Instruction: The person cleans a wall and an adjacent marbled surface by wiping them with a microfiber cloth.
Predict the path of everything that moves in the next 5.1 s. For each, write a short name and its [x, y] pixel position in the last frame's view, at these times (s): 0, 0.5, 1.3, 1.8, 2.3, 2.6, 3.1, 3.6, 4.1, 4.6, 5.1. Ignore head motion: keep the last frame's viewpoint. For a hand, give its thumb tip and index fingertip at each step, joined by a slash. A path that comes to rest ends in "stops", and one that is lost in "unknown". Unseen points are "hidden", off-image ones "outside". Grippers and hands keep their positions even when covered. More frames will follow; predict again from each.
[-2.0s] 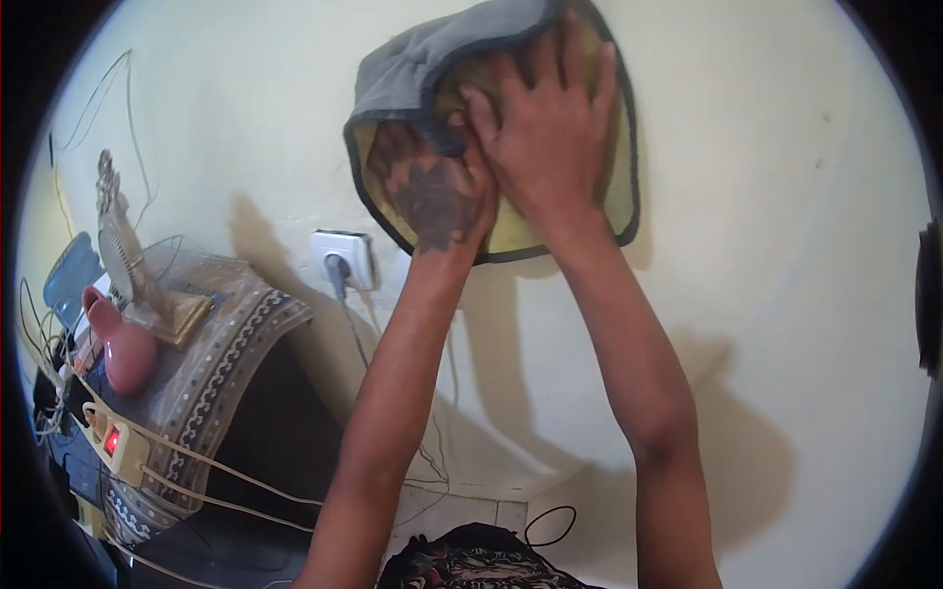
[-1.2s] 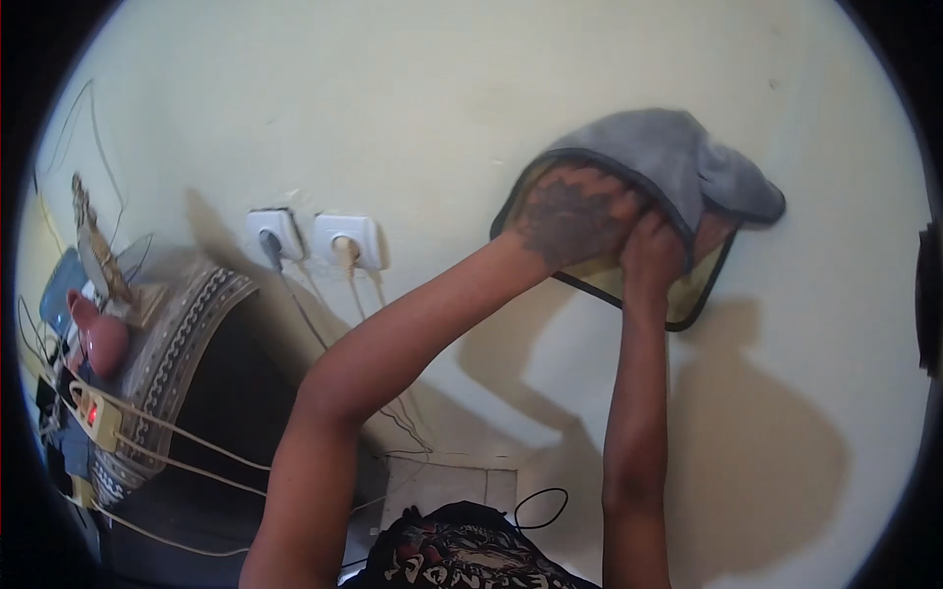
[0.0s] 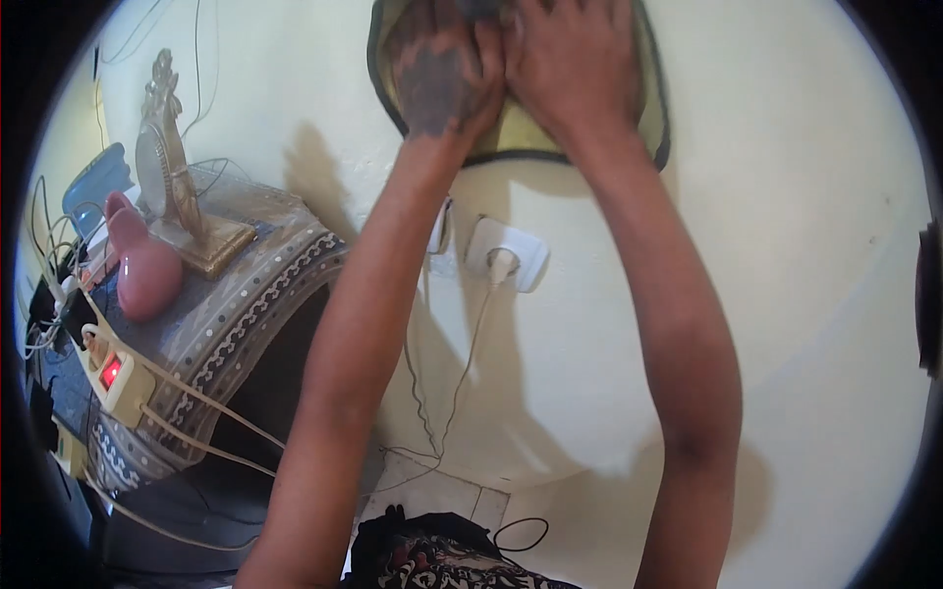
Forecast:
grey and yellow microfiber cloth: [516, 52] [698, 236] [783, 244] [622, 397] [660, 275] [810, 168] [792, 236] [682, 384] [750, 181] [728, 163] [643, 302]
left hand: [494, 29]/[460, 1] [687, 226]/[679, 187] [800, 224]/[790, 208] [614, 406]/[621, 376] [665, 279]/[642, 249] [841, 144]/[823, 96] [833, 236]/[822, 192] [688, 399]/[690, 383] [766, 168]/[737, 128] [768, 103]/[726, 69] [650, 309]/[650, 284]
right hand: [510, 12]/outside [704, 237]/[717, 204] [816, 223]/[838, 211] [609, 401]/[652, 373] [679, 287]/[684, 268] [851, 160]/[861, 137] [828, 239]/[846, 229] [687, 388]/[714, 369] [790, 175]/[812, 152] [786, 105]/[811, 84] [653, 298]/[673, 267]

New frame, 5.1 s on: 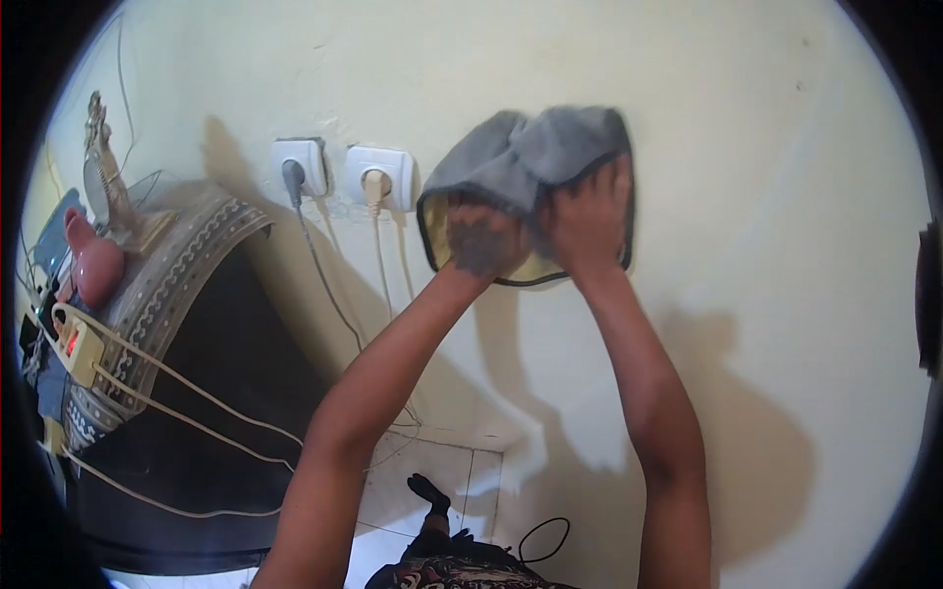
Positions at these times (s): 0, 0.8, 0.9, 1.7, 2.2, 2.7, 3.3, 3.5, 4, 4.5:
grey and yellow microfiber cloth: [528, 191] [694, 111] [686, 159] [473, 281] [435, 273] [435, 305] [552, 260] [542, 291] [568, 242] [541, 163]
left hand: [537, 198]/[530, 171] [712, 114]/[696, 96] [685, 174]/[677, 166] [479, 286]/[463, 268] [449, 274]/[423, 250] [454, 321]/[452, 301] [566, 286]/[556, 277] [549, 307]/[540, 289] [561, 258]/[558, 227] [559, 215]/[542, 184]
right hand: [539, 187]/[552, 149] [718, 119]/[745, 111] [707, 165]/[735, 153] [468, 280]/[475, 269] [435, 296]/[440, 273] [426, 328]/[430, 306] [570, 263]/[595, 236] [569, 302]/[595, 277] [568, 245]/[603, 222] [532, 178]/[553, 153]

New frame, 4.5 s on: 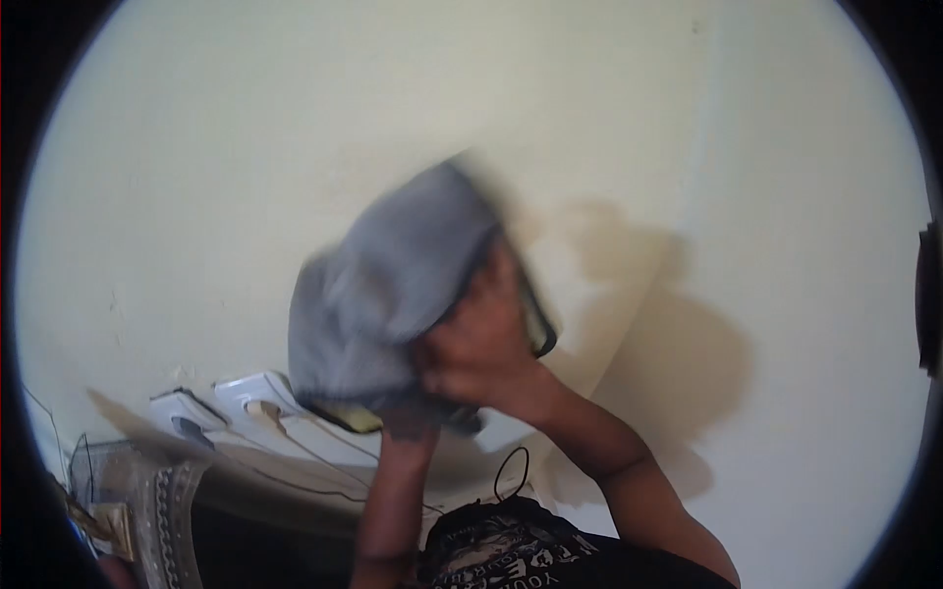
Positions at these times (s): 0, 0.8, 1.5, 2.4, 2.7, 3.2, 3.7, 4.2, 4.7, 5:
grey and yellow microfiber cloth: [415, 294] [580, 333] [785, 239] [697, 302] [682, 327] [858, 390] [818, 310] [800, 456] [756, 316] [877, 301]
left hand: [468, 341]/[429, 312] [584, 360]/[570, 336] [775, 249]/[762, 198] [712, 329]/[695, 281] [727, 337]/[711, 277] [849, 394]/[882, 325] [804, 355]/[812, 303] [801, 444]/[837, 409] [751, 343]/[742, 307] [863, 308]/[849, 265]
right hand: [415, 329]/[424, 282] [593, 341]/[627, 304] [787, 199]/[808, 178] [654, 301]/[676, 252] [631, 324]/[651, 266] [872, 355]/[918, 355] [794, 289]/[837, 263] [821, 447]/[863, 471] [737, 310]/[751, 284] [873, 287]/[893, 254]

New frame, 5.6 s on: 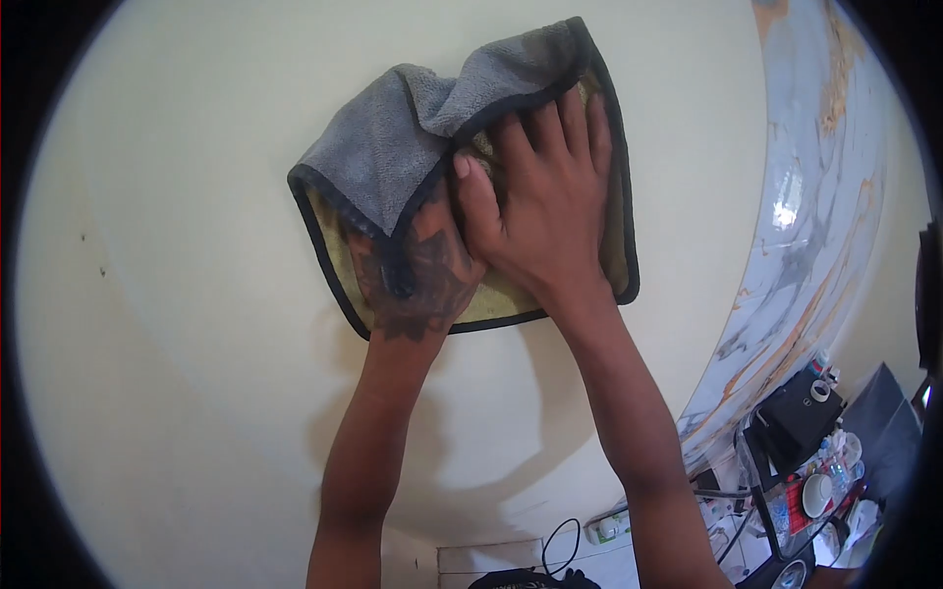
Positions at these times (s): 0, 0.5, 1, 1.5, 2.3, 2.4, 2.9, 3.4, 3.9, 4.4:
grey and yellow microfiber cloth: [469, 184] [635, 258] [316, 353] [449, 348] [676, 262] [655, 280] [650, 274] [591, 291] [388, 431] [432, 260]
left hand: [473, 189]/[440, 156] [634, 248]/[648, 192] [336, 373]/[326, 352] [456, 368]/[430, 352] [679, 281]/[681, 243] [658, 297]/[648, 271] [641, 296]/[627, 260] [581, 306]/[564, 262] [402, 427]/[387, 407] [428, 269]/[393, 240]
right hand: [466, 168]/[485, 112] [659, 235]/[695, 198] [278, 377]/[278, 348] [416, 383]/[385, 334] [682, 269]/[697, 239] [663, 283]/[674, 251] [655, 281]/[667, 261] [582, 285]/[622, 229] [370, 439]/[372, 418] [423, 258]/[440, 221]

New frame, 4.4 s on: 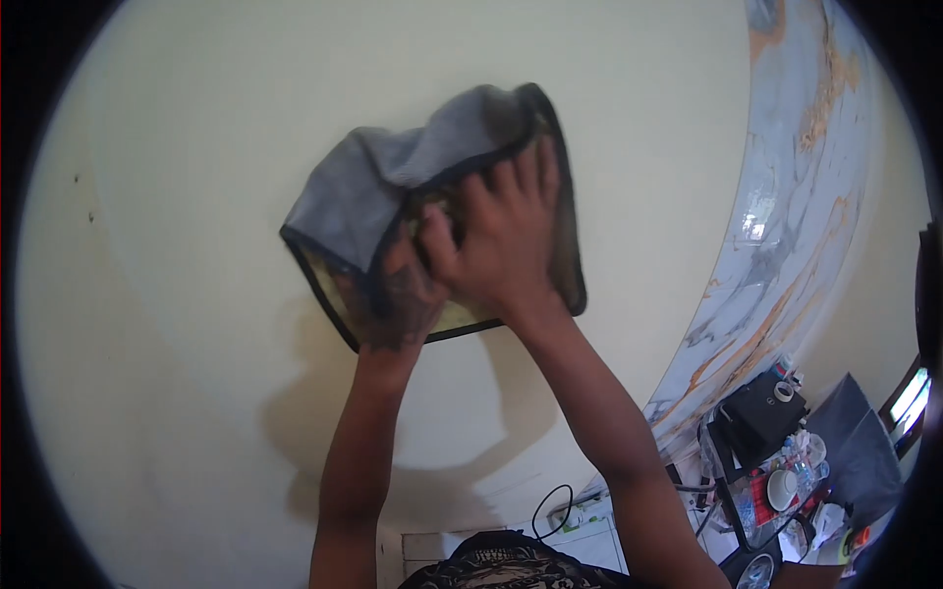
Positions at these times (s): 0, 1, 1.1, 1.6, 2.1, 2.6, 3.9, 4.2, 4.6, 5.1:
grey and yellow microfiber cloth: [442, 218] [387, 230] [327, 228] [316, 385] [470, 262] [375, 258] [255, 360] [309, 326] [223, 342] [341, 342]
left hand: [436, 226]/[404, 198] [385, 222]/[367, 151] [319, 221]/[302, 163] [356, 380]/[329, 368] [479, 274]/[452, 229] [384, 257]/[385, 198] [294, 346]/[288, 311] [315, 289]/[315, 236] [257, 337]/[233, 308] [333, 336]/[339, 294]
right hand: [437, 213]/[455, 182] [395, 213]/[438, 151] [340, 210]/[370, 152] [291, 399]/[281, 381] [482, 268]/[490, 234] [369, 279]/[416, 218] [254, 382]/[249, 359] [296, 333]/[333, 280] [215, 368]/[188, 338] [317, 352]/[357, 308]

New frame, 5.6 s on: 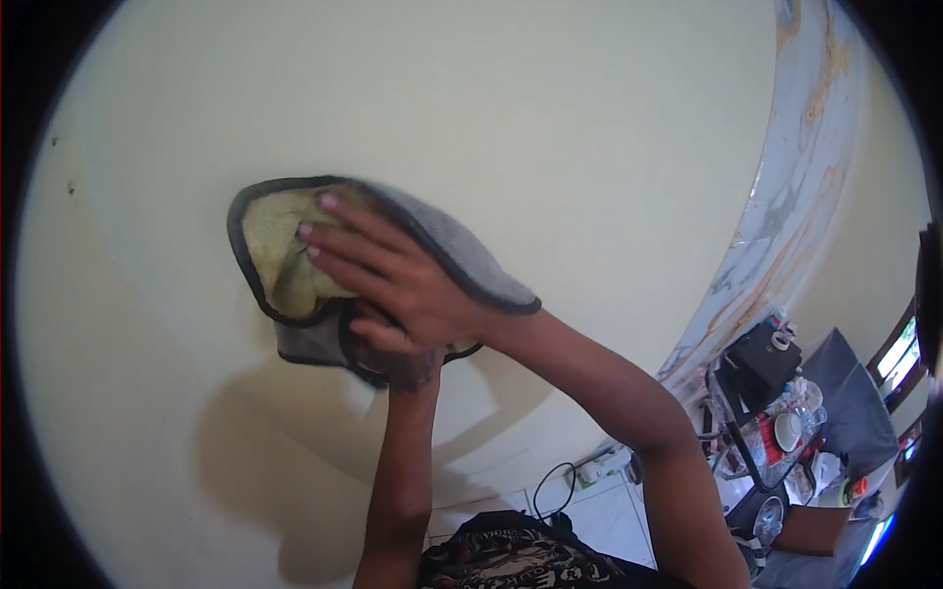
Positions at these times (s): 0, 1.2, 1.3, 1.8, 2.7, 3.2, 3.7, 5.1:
grey and yellow microfiber cloth: [376, 277] [691, 254] [686, 290] [612, 301] [569, 311] [556, 311] [633, 319] [516, 354]
left hand: [419, 281]/[390, 259] [673, 270]/[669, 244] [677, 291]/[683, 267] [608, 321]/[589, 294] [553, 331]/[545, 309] [591, 321]/[582, 296] [620, 345]/[624, 323] [548, 356]/[536, 326]
right hand: [358, 318]/[328, 245] [703, 257]/[709, 232] [694, 286]/[697, 264] [621, 321]/[629, 282] [560, 335]/[572, 302] [584, 330]/[588, 312] [623, 325]/[636, 300] [533, 373]/[520, 358]

